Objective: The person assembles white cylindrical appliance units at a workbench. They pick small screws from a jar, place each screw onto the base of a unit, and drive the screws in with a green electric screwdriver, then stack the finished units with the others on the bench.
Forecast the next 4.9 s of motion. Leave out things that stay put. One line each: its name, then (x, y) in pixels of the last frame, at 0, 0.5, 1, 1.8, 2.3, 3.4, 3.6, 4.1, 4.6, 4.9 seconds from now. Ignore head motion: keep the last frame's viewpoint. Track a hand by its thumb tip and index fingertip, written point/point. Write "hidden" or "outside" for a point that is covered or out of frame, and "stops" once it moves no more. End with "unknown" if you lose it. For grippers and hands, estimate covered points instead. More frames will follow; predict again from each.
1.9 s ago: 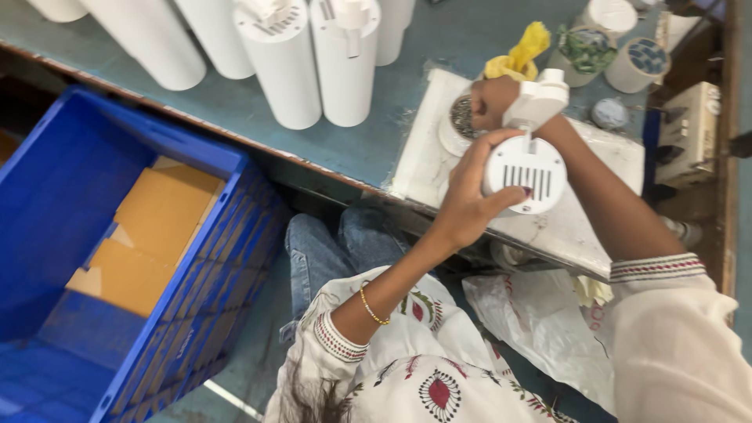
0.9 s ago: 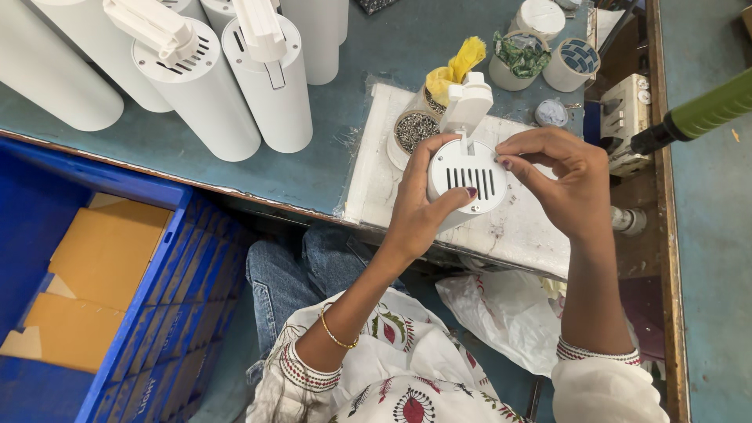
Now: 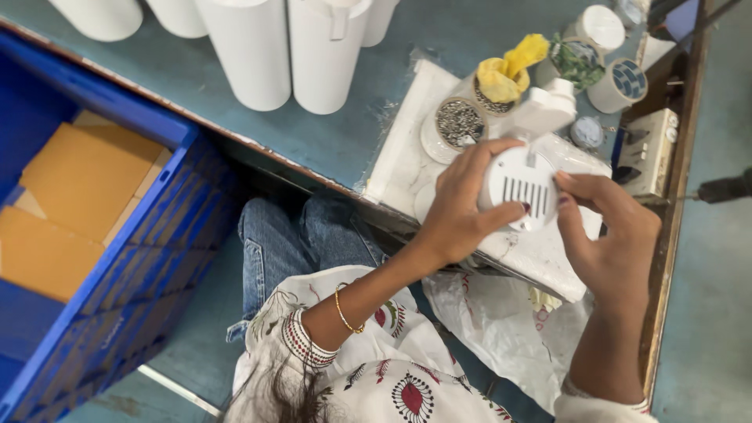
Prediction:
white cylindrical unit with vented cap and bracket: (499, 190) (491, 225) (482, 227) stops
left hand: (522, 212)/(515, 144) (510, 264)/(510, 194) (502, 272)/(504, 201) (497, 270)/(499, 200) stops
right hand: (565, 195)/(565, 181) (598, 158)/(598, 147) (504, 141)/(481, 138) (475, 124)/(472, 99) (504, 125)/(494, 102) (465, 137)/(449, 121) (506, 119)/(495, 87) (476, 136)/(465, 122) (457, 139)/(466, 106) (449, 138)/(464, 101)

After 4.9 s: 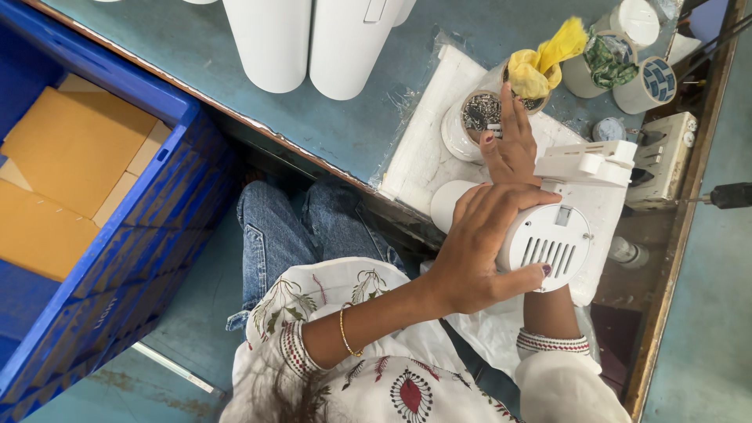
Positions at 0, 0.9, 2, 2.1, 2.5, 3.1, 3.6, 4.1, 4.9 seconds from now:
right hand: (483, 131)/(500, 92) (534, 119)/(532, 89) (484, 133)/(466, 129) (485, 133)/(466, 137) (498, 121)/(508, 83) (516, 129)/(521, 96) (515, 133)/(512, 101) (494, 131)/(482, 145) (518, 130)/(528, 96)

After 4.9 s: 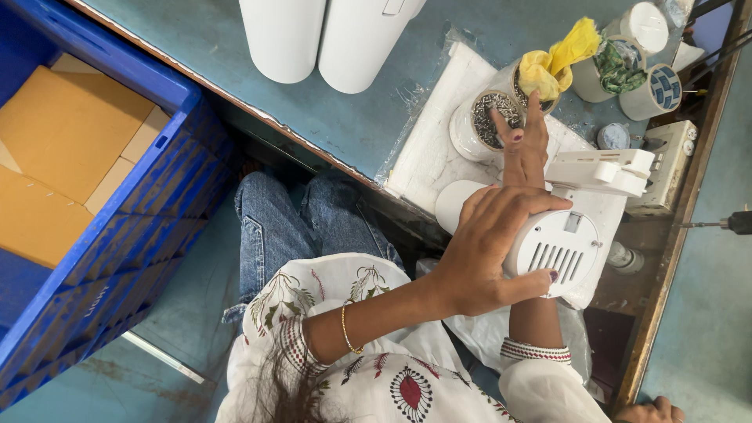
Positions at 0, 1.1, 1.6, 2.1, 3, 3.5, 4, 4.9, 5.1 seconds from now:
white cylindrical unit with vented cap and bracket: (528, 237) (530, 236) (527, 238) (527, 237) (537, 239) (536, 227) (536, 218) (530, 211) (529, 214)
small silver screw: hidden hidden hidden (518, 97) (693, 162) (547, 194) (544, 187) (537, 181) (537, 185)
left hand: (546, 283)/(553, 209) (545, 285)/(552, 214) (543, 285)/(552, 213) (543, 284)/(551, 212) (551, 275)/(555, 200) (560, 250)/(554, 169) (559, 240)/(556, 165) (549, 227)/(547, 156) (546, 225)/(548, 157)
right hand: (523, 132)/(533, 98) (485, 138)/(483, 126) (483, 134)/(484, 129) (531, 96)/(523, 95) (711, 164)/(724, 163) (558, 200)/(566, 189) (551, 197)/(558, 186) (552, 208)/(547, 181) (554, 206)/(548, 182)

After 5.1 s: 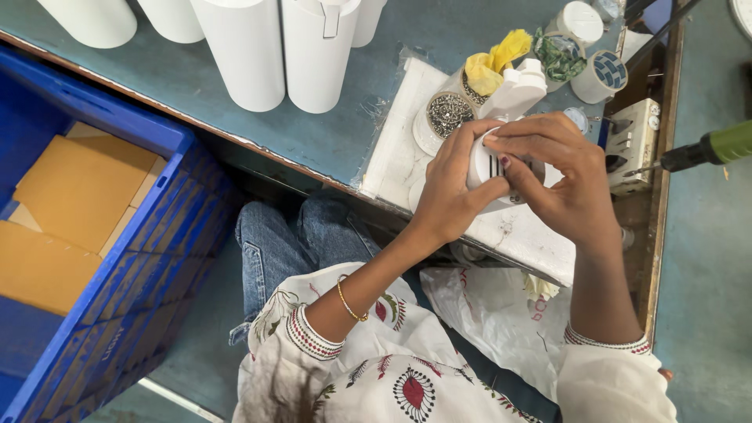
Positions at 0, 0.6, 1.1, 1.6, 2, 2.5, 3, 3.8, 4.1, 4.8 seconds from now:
green electric screwdriver: (711, 148) (744, 154) (740, 154) (751, 90) (736, 94) (721, 91) (717, 89) (712, 93) (709, 90) (695, 88)
left hand: (504, 181)/(495, 122) (505, 190)/(494, 130) (501, 196)/(494, 138) (501, 201)/(496, 141) (503, 199)/(496, 139) (501, 200)/(494, 139) (500, 200)/(497, 139) (500, 201)/(496, 140) (500, 201)/(496, 142) (500, 193)/(497, 134)
right hand: (505, 161)/(494, 138) outside (731, 128)/(733, 138) (733, 57)/(730, 65) (713, 61)/(715, 67) (701, 67)/(710, 62) (670, 87)/(683, 74) (655, 90)/(669, 75) (664, 89)/(676, 79) (651, 77)/(669, 71)

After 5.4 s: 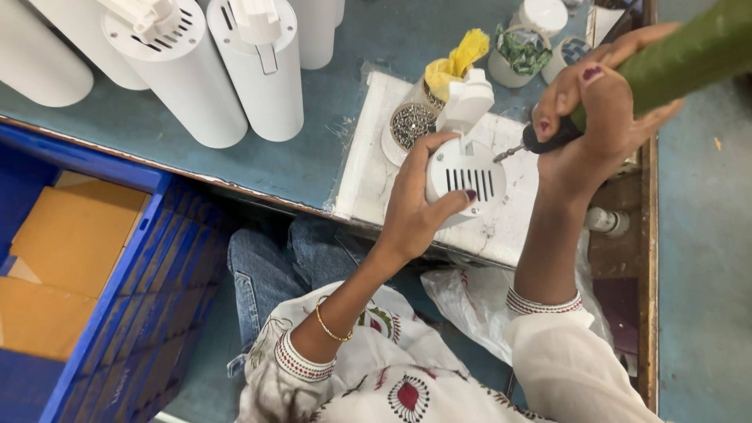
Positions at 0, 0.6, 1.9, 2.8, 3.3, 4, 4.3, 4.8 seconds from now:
green electric screwdriver: (640, 80) (630, 58) (575, 39) (559, 53) (570, 44) (625, 19) (608, 13) (583, 23)
right hand: (596, 68)/(618, 57) (641, 4)/(624, 32) (531, 42)/(537, 34) (511, 45)/(528, 41) (631, 31)/(564, 28) outside outside outside

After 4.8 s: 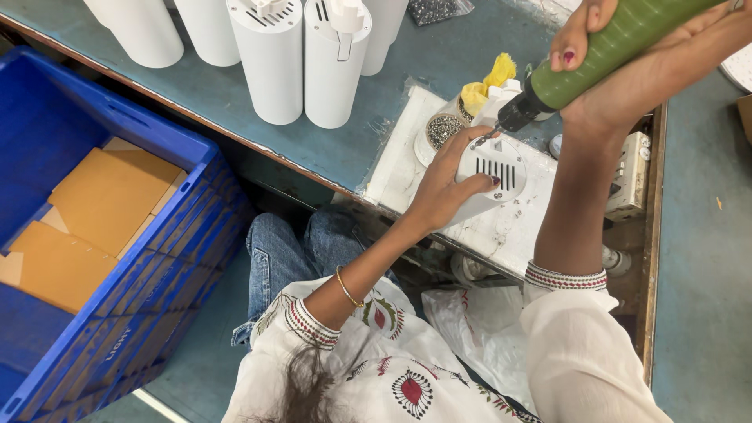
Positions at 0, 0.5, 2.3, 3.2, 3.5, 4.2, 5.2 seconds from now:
green electric screwdriver: (599, 49) (609, 51) (593, 54) (594, 51) (590, 51) (583, 51) (650, 82)
left hand: (490, 185)/(491, 133) (488, 180)/(494, 131) (478, 137)/(478, 132) (465, 137)/(475, 131) (467, 136)/(476, 129) (469, 140)/(474, 131) (480, 132)/(479, 113)
right hand: outside/(619, 27) (733, 24)/(611, 60) outside/(661, 25) outside outside outside/(612, 6) (734, 32)/(687, 55)

